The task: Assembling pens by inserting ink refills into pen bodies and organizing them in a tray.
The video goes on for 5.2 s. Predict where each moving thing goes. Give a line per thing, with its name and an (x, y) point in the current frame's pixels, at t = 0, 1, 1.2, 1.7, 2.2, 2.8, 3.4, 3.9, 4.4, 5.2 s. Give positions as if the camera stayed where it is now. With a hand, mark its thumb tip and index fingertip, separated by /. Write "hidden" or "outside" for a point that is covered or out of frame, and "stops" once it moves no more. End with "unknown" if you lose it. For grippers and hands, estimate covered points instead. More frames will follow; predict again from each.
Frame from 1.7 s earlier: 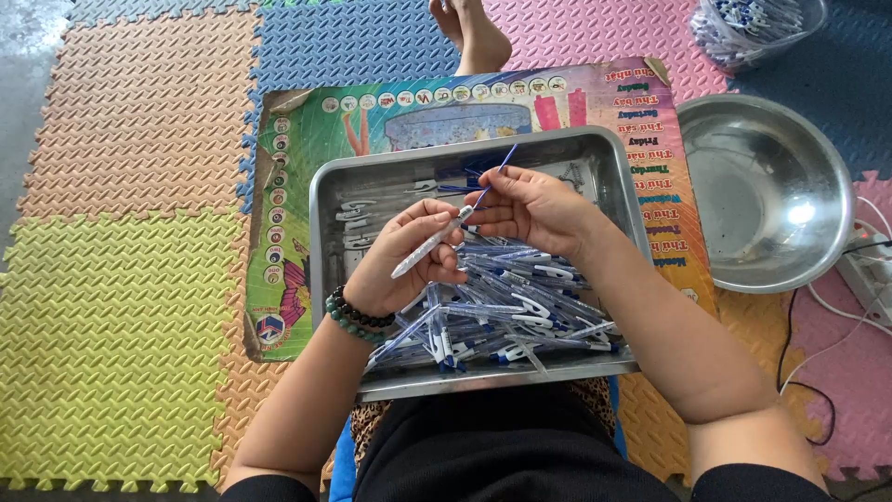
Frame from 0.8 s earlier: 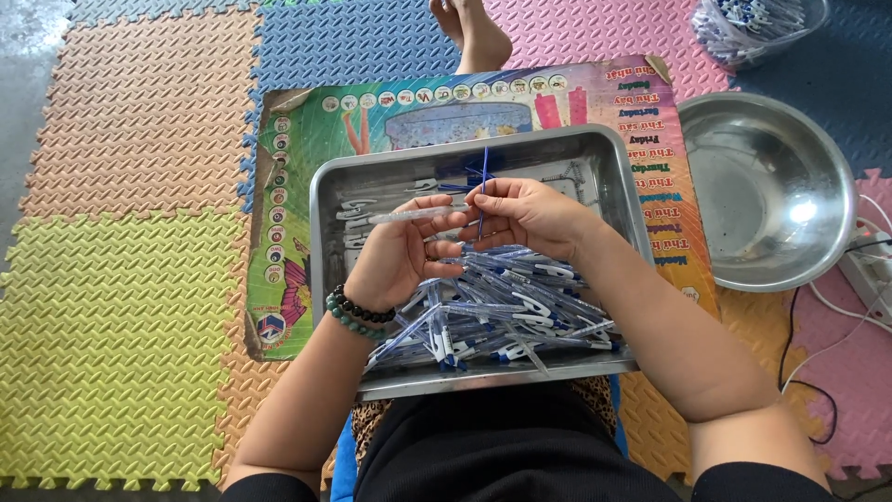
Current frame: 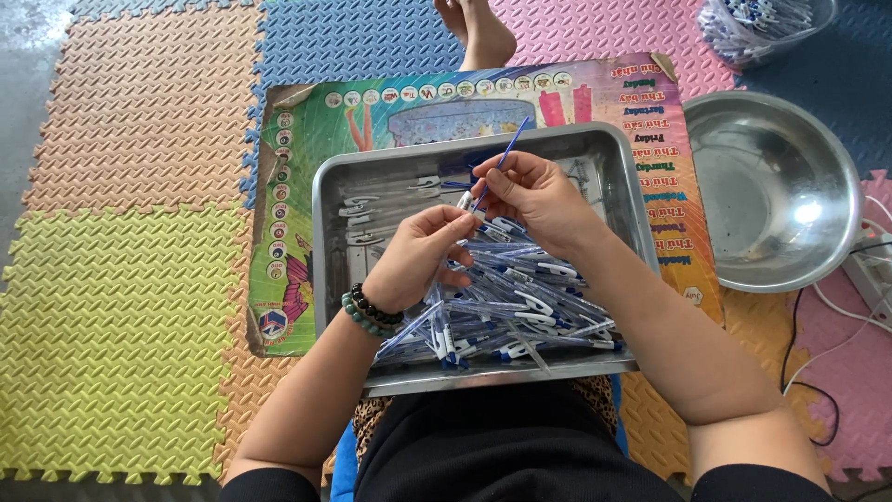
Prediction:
clear pen barrel with white clip: (449, 240) (428, 203) (427, 196) (420, 201) (434, 197) (428, 205) (468, 193) (428, 194) (412, 171) (529, 169)
blue ink refill: (500, 163) (477, 186) (481, 187) (505, 168) (503, 177) hidden hidden hidden hidden hidden
round steel bowl: (758, 191) (758, 191) (758, 191) (758, 191) (758, 191) (758, 191) (758, 191) (802, 186) (750, 186) (750, 186)
left hand: (470, 213)/(476, 219) (431, 204)/(464, 196) (430, 209)/(460, 190) (442, 205)/(448, 194) (451, 209)/(441, 210) (450, 217)/(453, 216) (486, 202)/(489, 201) (452, 201)/(456, 200) (441, 171)/(445, 171) (523, 201)/(544, 174)
right hand: (492, 171)/(480, 170) (469, 209)/(463, 206) (475, 208)/(470, 207) (495, 173)/(487, 173) (505, 171)/(505, 165) (749, 187)/(738, 170) (774, 327)/(745, 330) (736, 243)/(708, 242) (643, 387)/(647, 375) (670, 136)/(705, 115)

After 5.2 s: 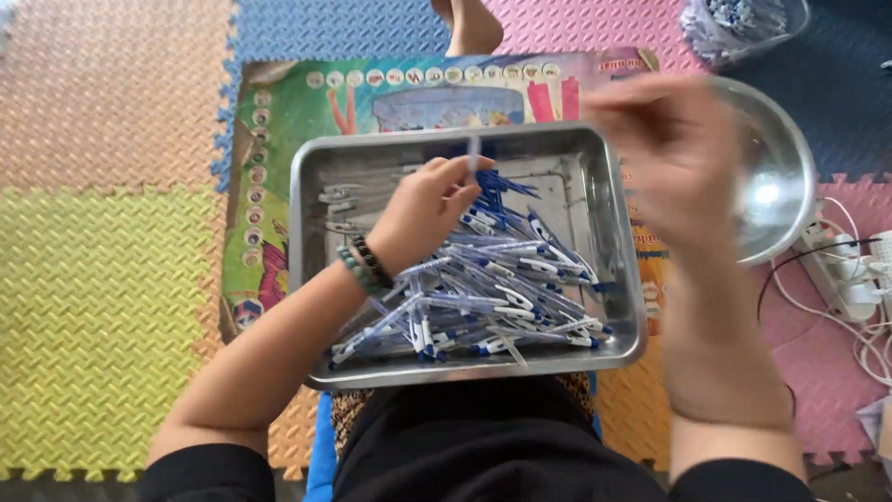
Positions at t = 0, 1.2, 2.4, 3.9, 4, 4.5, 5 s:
clear pen barrel with white clip: (472, 160) (498, 146) (522, 141) (533, 132) (531, 131) (528, 135) (525, 140)
thin wooden stick: hidden (521, 95) (546, 89) (580, 71) (577, 71) (567, 73) (551, 93)
left hand: (471, 192)/(488, 163) (492, 180)/(499, 146) (517, 167)/(524, 138) stops
right hand: (593, 117)/(619, 94) (524, 87)/(534, 49) (542, 88)/(538, 73) (597, 43)/(601, 38) (593, 45)/(597, 40) (579, 54)/(582, 46) (553, 84)/(563, 77)

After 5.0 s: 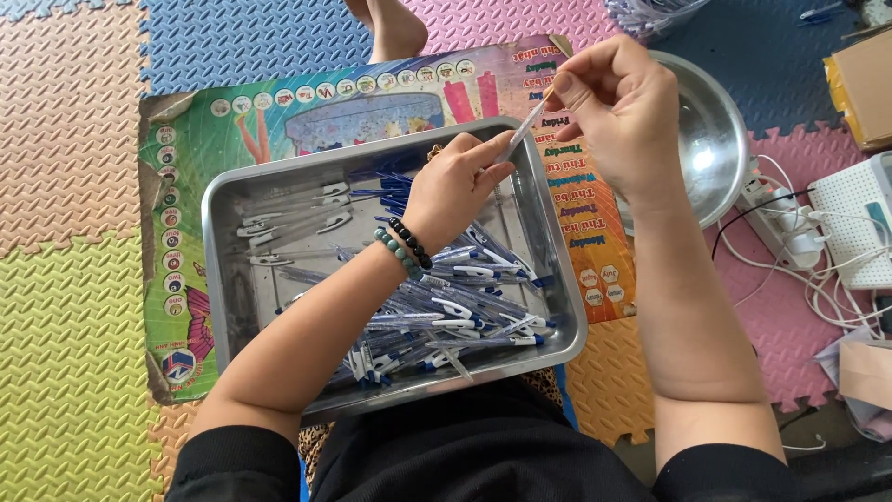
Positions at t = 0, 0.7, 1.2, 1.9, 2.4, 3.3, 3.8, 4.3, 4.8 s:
clear pen barrel with white clip: (516, 139) (530, 122) (522, 128) (522, 130) (525, 132) (498, 136) (500, 132) (512, 116) (488, 146)
thin wooden stick: (549, 91) (564, 72) (588, 65) (568, 75) (563, 90) (537, 75) (544, 68) (558, 58) (572, 80)
left hand: (507, 169)/(516, 134) (517, 157)/(526, 124) (501, 166)/(508, 146) (506, 158)/(517, 134) (507, 163)/(515, 144) (484, 146)/(503, 145) (482, 147)/(505, 143) (491, 148)/(503, 126) (473, 170)/(483, 152)
right hand: (552, 82)/(563, 75) (579, 48)/(581, 48) (619, 28)/(623, 32) (573, 59)/(576, 60) (564, 77)/(569, 77) (547, 58)/(541, 68) (554, 50)/(551, 56) (566, 39)/(568, 46) (598, 47)/(599, 49)

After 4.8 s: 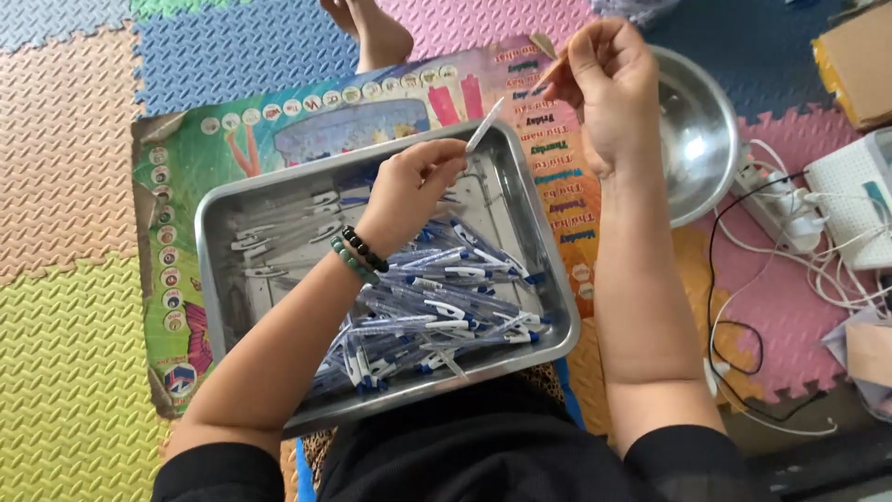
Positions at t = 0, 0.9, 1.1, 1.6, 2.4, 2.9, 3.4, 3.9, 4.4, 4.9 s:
clear pen barrel with white clip: (471, 145) (480, 144) (482, 140) (483, 134) (461, 139) (441, 140) (428, 131) (407, 135) (281, 181) (284, 224)
thin wooden stick: (549, 74) (530, 81) (525, 86) (521, 87) (572, 104) (552, 136) (500, 159) (463, 175) (537, 114) (530, 153)
left hand: (457, 169)/(466, 151) (465, 171)/(473, 151) (467, 166)/(474, 147) (467, 159)/(476, 141) (463, 161)/(467, 146) (449, 158)/(452, 146) (439, 155)/(434, 118) (409, 152)/(407, 138) (276, 195)/(275, 179) (273, 239)/(283, 228)
right hand: (574, 39)/(575, 41) (545, 51)/(547, 51) (537, 64)/(538, 65) (526, 76)/(530, 77) (596, 80)/(611, 77) (559, 111)/(574, 107) (491, 199)/(496, 200) (478, 165)/(476, 167) (548, 117)/(544, 104) (536, 160)/(534, 156)

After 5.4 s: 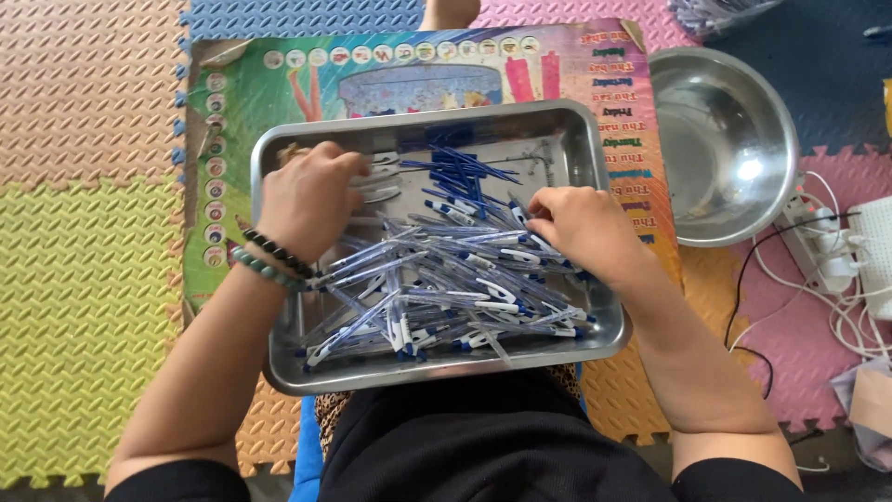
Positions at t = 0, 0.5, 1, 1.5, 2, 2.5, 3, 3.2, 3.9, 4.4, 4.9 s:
blue ink refill: hidden (488, 180) (456, 146) (507, 108) (488, 160) (494, 172) (489, 180) (487, 179) (504, 167) (523, 129) (587, 101)
clear pen barrel with white clip: hidden hidden (449, 208) (434, 179) (421, 183) (433, 179) (434, 184) (433, 183) (428, 187) (445, 209) (415, 226)
blue pen plunger: hidden hidden hidden (417, 123) (411, 121) (429, 112) (425, 116) (425, 115) (422, 117) (464, 145) (528, 87)
left hand: (350, 197)/(362, 178) (403, 204)/(401, 212) (449, 218)/(451, 208) (414, 133)/(427, 115) (414, 158)/(416, 129) (431, 181)/(431, 134) (433, 185)/(428, 135) (437, 184)/(428, 133) (428, 181)/(422, 135) (447, 207)/(455, 161) (422, 227)/(438, 167)
right hand: (537, 224)/(535, 215) (500, 195)/(505, 194) (452, 154)/(450, 137) (456, 138)/(466, 134) (443, 171)/(459, 161) (441, 174)/(462, 171) (439, 179)/(460, 177) (438, 177)/(458, 177) (448, 151)/(466, 155) (467, 126)/(467, 133) (561, 58)/(546, 64)

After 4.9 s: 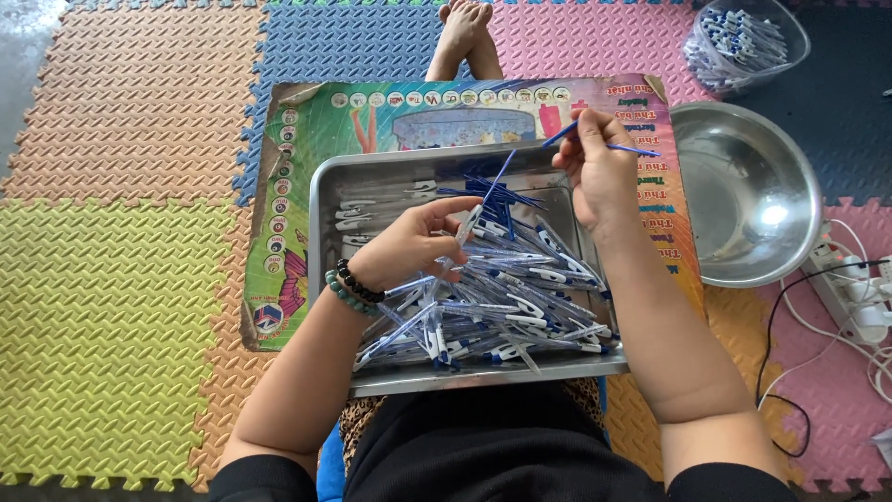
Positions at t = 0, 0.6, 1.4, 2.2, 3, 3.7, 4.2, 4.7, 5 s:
blue ink refill: (613, 148) (527, 192) (523, 194) (522, 197) (446, 261) (539, 191) (603, 186) (527, 193) (564, 165)
clear pen barrel with white clip: (453, 251) (469, 247) (449, 214) (410, 209) (390, 183) (393, 189) hidden hidden hidden
blue ink refill: (496, 180) (488, 169) (481, 188) (487, 173) (411, 250) hidden hidden hidden hidden
blue pen plunger: (560, 134) hidden hidden hidden hidden (493, 173) (553, 164) hidden hidden
clear pen with white clip and blue plunger: hidden hidden hidden hidden hidden hidden (472, 230) (477, 222) (499, 229)
left hand: (459, 251)/(476, 199) (468, 237)/(476, 194) (450, 203)/(458, 211) (429, 191)/(433, 203) (373, 194)/(365, 192) (388, 199)/(391, 194) (450, 238)/(452, 237) (470, 236)/(465, 233) (471, 232)/(473, 203)
right hand: (590, 110)/(576, 116) (479, 186)/(476, 192) (482, 193)/(477, 200) (477, 200)/(474, 192) (417, 247)/(425, 242) (509, 191)/(515, 183) (582, 175)/(569, 174) (504, 167)/(511, 164) (531, 134)/(528, 186)

